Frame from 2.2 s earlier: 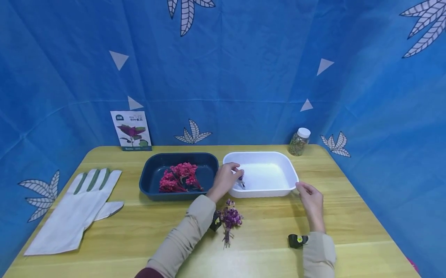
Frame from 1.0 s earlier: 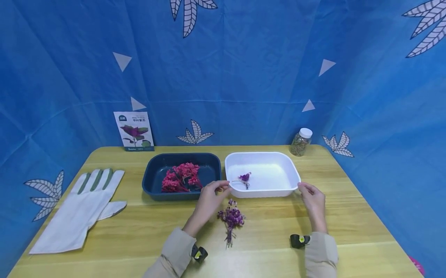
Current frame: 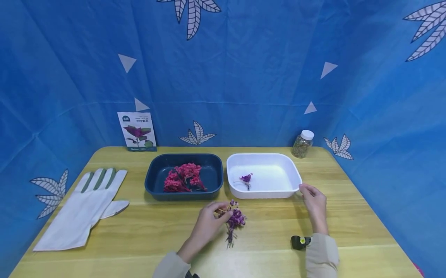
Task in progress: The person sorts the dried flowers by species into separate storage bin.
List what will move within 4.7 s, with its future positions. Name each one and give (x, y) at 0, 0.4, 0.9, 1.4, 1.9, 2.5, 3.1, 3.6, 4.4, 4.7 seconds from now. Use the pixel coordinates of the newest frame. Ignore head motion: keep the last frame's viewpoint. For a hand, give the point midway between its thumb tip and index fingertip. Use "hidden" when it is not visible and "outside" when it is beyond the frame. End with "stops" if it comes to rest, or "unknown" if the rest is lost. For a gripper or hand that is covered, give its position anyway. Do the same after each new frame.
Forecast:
airy light purple dried flower sprig: (233, 210) (233, 210) (233, 210) (233, 210) (232, 212) (235, 213) (233, 208) (239, 183) (242, 163) (246, 175)
left hand: (232, 207) (232, 214) (232, 218) (234, 225) (234, 231) (232, 230) (231, 221) (237, 198) (242, 174) (242, 175)

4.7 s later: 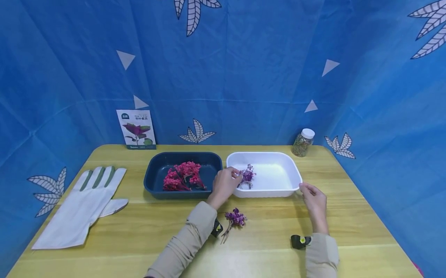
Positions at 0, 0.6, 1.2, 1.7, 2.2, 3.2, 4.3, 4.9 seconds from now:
dense purple dried flower sprig: (236, 219) (236, 219) (236, 219) (236, 219) (236, 219) (236, 219) (236, 218) (243, 207)
left hand: (242, 174) (241, 175) (234, 190) (232, 203) (233, 212) (235, 224) (233, 225) (239, 212)

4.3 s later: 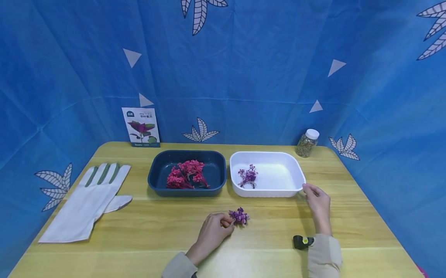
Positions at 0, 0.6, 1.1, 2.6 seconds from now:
dense purple dried flower sprig: (239, 217) (246, 206) (253, 184) (255, 183)
left hand: (235, 224) (241, 211) (247, 190) (245, 180)

